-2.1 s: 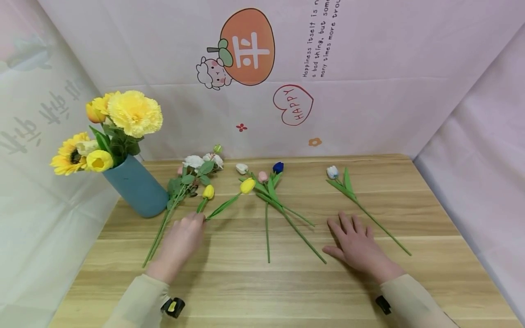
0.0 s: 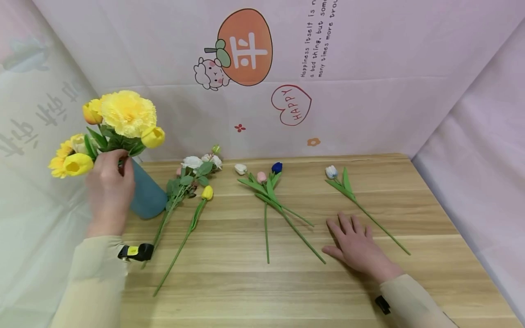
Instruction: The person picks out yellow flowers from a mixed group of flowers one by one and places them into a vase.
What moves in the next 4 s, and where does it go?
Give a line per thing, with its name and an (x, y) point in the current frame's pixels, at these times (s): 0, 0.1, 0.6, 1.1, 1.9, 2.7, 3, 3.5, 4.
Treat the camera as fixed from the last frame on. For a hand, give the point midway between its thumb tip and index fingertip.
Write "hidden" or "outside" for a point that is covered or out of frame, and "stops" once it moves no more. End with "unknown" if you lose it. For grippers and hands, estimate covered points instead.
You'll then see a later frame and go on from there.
yellow tulip: (139, 148) (136, 147) (118, 144) (110, 143) stops
yellow tulip: (194, 222) (194, 222) (194, 222) (194, 222) (194, 222) (193, 223) (194, 224) (197, 222) (203, 206)
left hand: (131, 154) (129, 154) (121, 159) (130, 172) (193, 219) (193, 235) (193, 235) (194, 232) (192, 214)

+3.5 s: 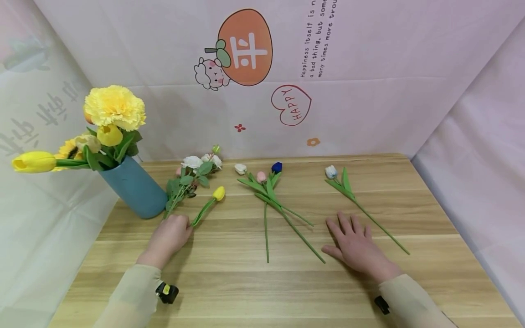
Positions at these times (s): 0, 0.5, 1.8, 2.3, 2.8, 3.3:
yellow tulip: (198, 220) (203, 204) (178, 178) (141, 162) (108, 152) hidden
left hand: (194, 232) (192, 214) (163, 173) (133, 162) (114, 162) unknown

